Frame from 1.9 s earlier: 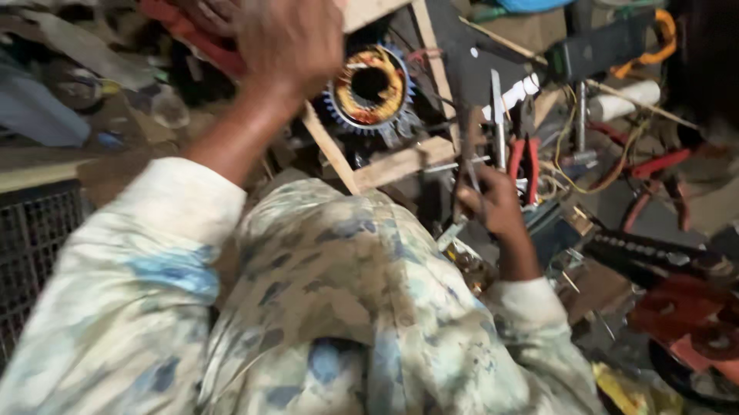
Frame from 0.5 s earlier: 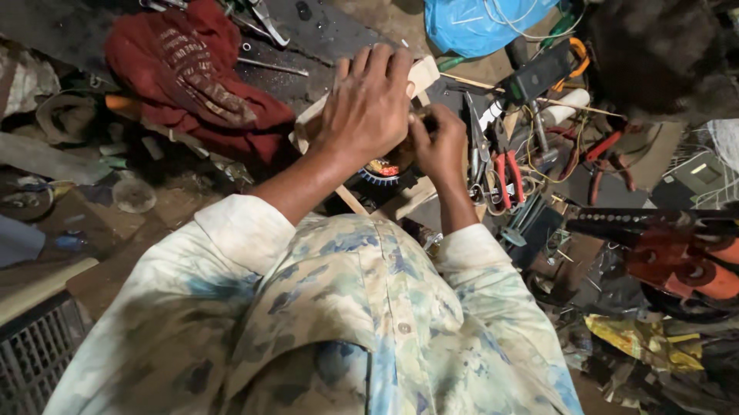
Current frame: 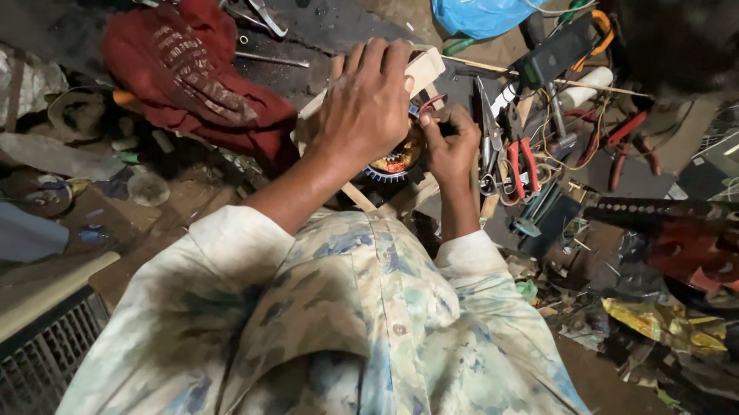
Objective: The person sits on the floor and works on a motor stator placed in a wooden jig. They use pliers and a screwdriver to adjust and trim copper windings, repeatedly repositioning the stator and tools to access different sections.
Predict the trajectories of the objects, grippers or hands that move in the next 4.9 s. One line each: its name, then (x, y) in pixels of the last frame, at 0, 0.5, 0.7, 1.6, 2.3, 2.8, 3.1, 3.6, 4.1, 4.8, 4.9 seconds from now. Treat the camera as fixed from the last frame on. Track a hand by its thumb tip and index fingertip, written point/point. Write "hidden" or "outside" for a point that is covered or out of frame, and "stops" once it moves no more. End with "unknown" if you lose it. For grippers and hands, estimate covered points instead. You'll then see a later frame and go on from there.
motor stator with copper windings in blue finned housing: (394, 152) (394, 152) (394, 152) (394, 152) (394, 152) (378, 163) (376, 161) (383, 158) (398, 146) stops
green-handled screwdriver: (455, 48) (455, 48) (455, 48) (455, 48) (455, 48) (455, 48) (455, 48) (455, 48) (455, 48) (496, 75) (503, 79)
left hand: (411, 82)/(404, 56) (410, 88)/(404, 51) (411, 91)/(403, 58) (406, 92)/(398, 65) (407, 90)/(401, 63) (398, 80)/(393, 55) (397, 78)/(392, 55) (390, 80)/(387, 55) (391, 81)/(388, 59) (405, 77)/(397, 57) (408, 75)/(397, 56)
right hand: (420, 102)/(427, 109) (422, 115)/(433, 128) (423, 120)/(429, 128) (421, 130)/(427, 124) (423, 129)/(429, 128) (386, 164)/(381, 128) (393, 148)/(386, 122) (398, 132)/(396, 119) (489, 176)/(497, 173) (457, 41)/(448, 25) (456, 32)/(449, 13)

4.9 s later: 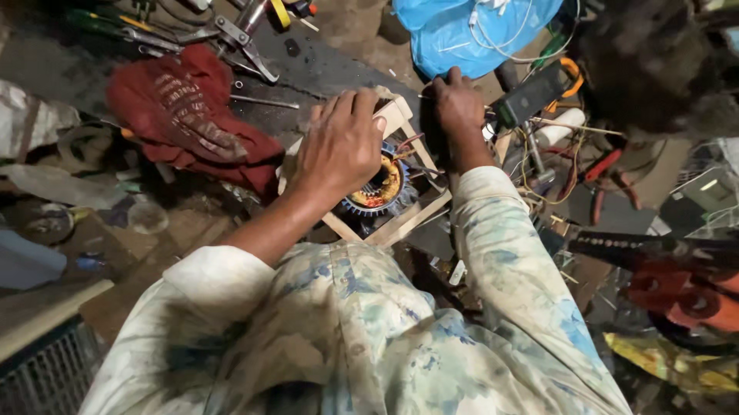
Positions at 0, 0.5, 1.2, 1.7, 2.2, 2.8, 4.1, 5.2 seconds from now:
green-handled screwdriver: (476, 124) (510, 147) (432, 186) (427, 198) (412, 208) (407, 216) (472, 229) (396, 192)
left hand: (381, 122)/(370, 105) (382, 121)/(372, 103) (379, 117)/(372, 103) (379, 120)/(372, 102) (379, 119)/(373, 101) (382, 122)/(374, 105) (358, 197)/(359, 158) (356, 198)/(370, 166)
right hand: (431, 80)/(425, 64) (497, 142)/(517, 122) (421, 186)/(433, 180) (417, 196)/(425, 188) (403, 205)/(407, 195) (396, 200)/(400, 187) (469, 221)/(471, 207) (400, 208)/(395, 194)

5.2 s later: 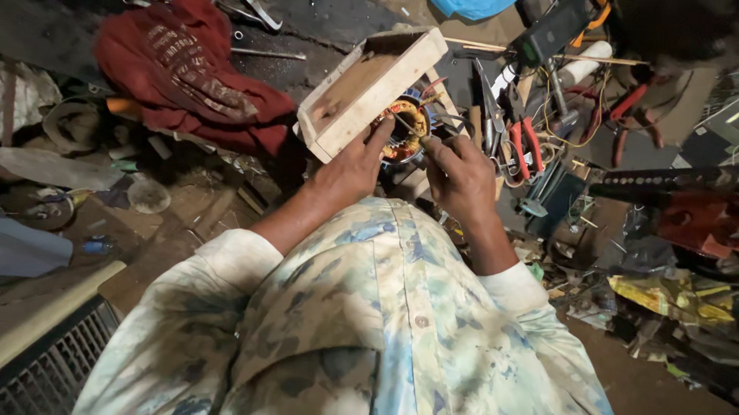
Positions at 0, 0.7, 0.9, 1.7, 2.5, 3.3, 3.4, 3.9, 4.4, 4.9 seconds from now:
motor stator with copper windings in blue finned housing: (402, 129) (408, 131) (408, 134) (411, 135) (408, 137) (408, 139) (406, 140) (406, 137) (412, 151) (409, 163)
green-handled screwdriver: (421, 138) (423, 135) (420, 143) (432, 136) stops
left hand: (382, 146)/(397, 109) (380, 151)/(395, 111) (376, 151)/(390, 113) (377, 156)/(384, 125) (378, 144)/(374, 118) (388, 148)/(378, 123) (389, 146)/(379, 121) (386, 150)/(386, 122) (392, 163)/(382, 139) (380, 173)/(375, 151)
right hand: (428, 154)/(424, 139) (435, 156)/(428, 138) (431, 166)/(427, 146) (449, 154)/(436, 135) (456, 161)/(444, 140) (458, 161)/(449, 140) (458, 158)/(446, 137) (453, 168)/(439, 139) (451, 167)/(443, 134) (459, 170)/(444, 132)

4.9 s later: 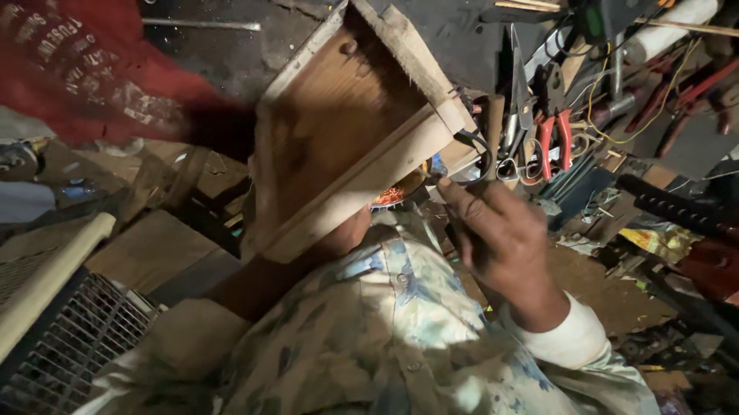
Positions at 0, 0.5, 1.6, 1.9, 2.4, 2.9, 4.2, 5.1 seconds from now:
motor stator with copper windings in blue finned housing: (402, 187) (396, 181) (395, 170) (398, 171) (400, 170) (396, 162) (385, 198) (401, 178)
green-handled screwdriver: (433, 179) (435, 168) (600, 160) hidden hidden hidden (579, 144) (579, 144)
red-handled combination pliers: (555, 123) (555, 123) (555, 123) (555, 123) (552, 124) (600, 129) (483, 124) (466, 154)
left hand: (367, 196)/(361, 168) (376, 193)/(370, 163) (382, 187)/(379, 136) (390, 182)/(382, 132) (400, 179)/(386, 124) (388, 175)/(380, 125) (380, 193)/(376, 143) (389, 178)/(382, 131)
right hand: (461, 217)/(446, 181) (475, 199)/(454, 173) (599, 145)/(636, 133) (554, 150)/(586, 137) (529, 164)/(566, 122) (560, 167)/(572, 138) (515, 172)/(506, 146) (476, 204)/(455, 175)

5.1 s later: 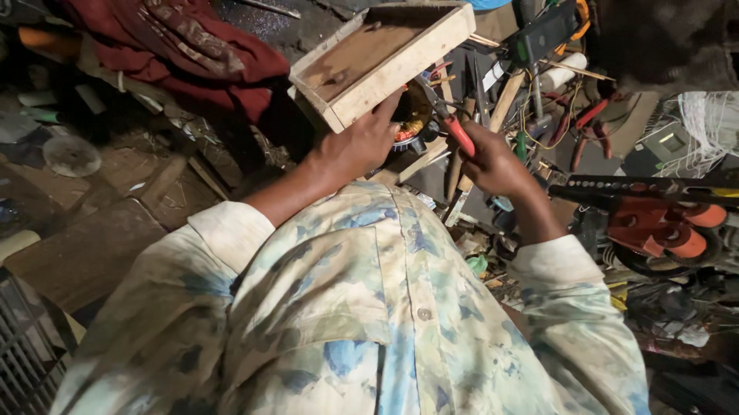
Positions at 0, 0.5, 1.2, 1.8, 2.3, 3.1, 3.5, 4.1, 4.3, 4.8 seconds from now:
red-handled combination pliers: (450, 121) (447, 126) (446, 117) (446, 119) (440, 135) (475, 157) (505, 158) (500, 135) stops
left hand: (398, 120)/(398, 78) (403, 118)/(412, 67) (381, 116)/(393, 71) (382, 118)/(396, 74) (381, 121)/(393, 79) (407, 117)/(405, 73) (419, 83)/(415, 79) (394, 98)/(398, 88) (385, 110)/(393, 97) (398, 130)/(405, 113)
right hand: (460, 158)/(445, 130) (448, 161)/(432, 129) (460, 159)/(459, 125) (459, 148)/(463, 126) (439, 182)/(433, 143) (465, 199)/(469, 151) (489, 187)/(500, 149) (485, 159)/(505, 134) (451, 133)/(467, 114) (428, 129)/(436, 118)

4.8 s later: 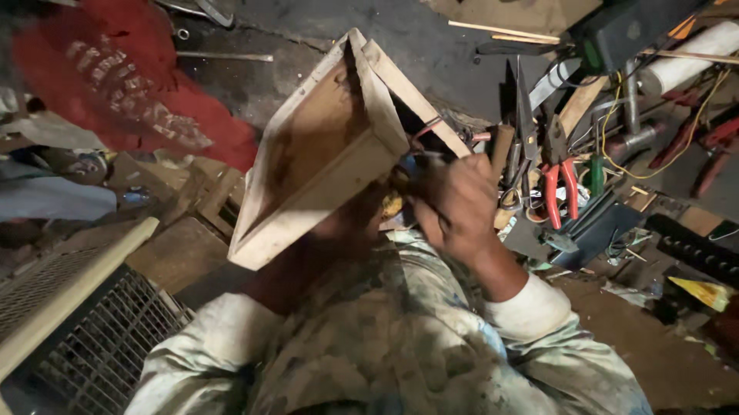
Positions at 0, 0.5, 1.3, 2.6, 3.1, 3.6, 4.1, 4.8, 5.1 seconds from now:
motor stator with copper windings in blue finned housing: (398, 190) (400, 196) (397, 179) (415, 189) (407, 195) (401, 183) (380, 177) (379, 180) (373, 182)
left hand: (380, 193)/(385, 176) (378, 210)/(377, 186) (382, 184)/(362, 153) (404, 193)/(406, 180) (396, 183)/(398, 178) (390, 183)/(390, 173) (376, 201)/(368, 157) (373, 189)/(372, 149) (350, 250)/(358, 237)
right hand: (416, 194)/(421, 186) (415, 190)/(426, 191) (418, 180)/(415, 157) (435, 153)/(437, 144) (413, 171)/(414, 151) (412, 148)/(423, 134) (394, 180)/(391, 154) (388, 155)/(392, 143) (400, 185)/(404, 173)

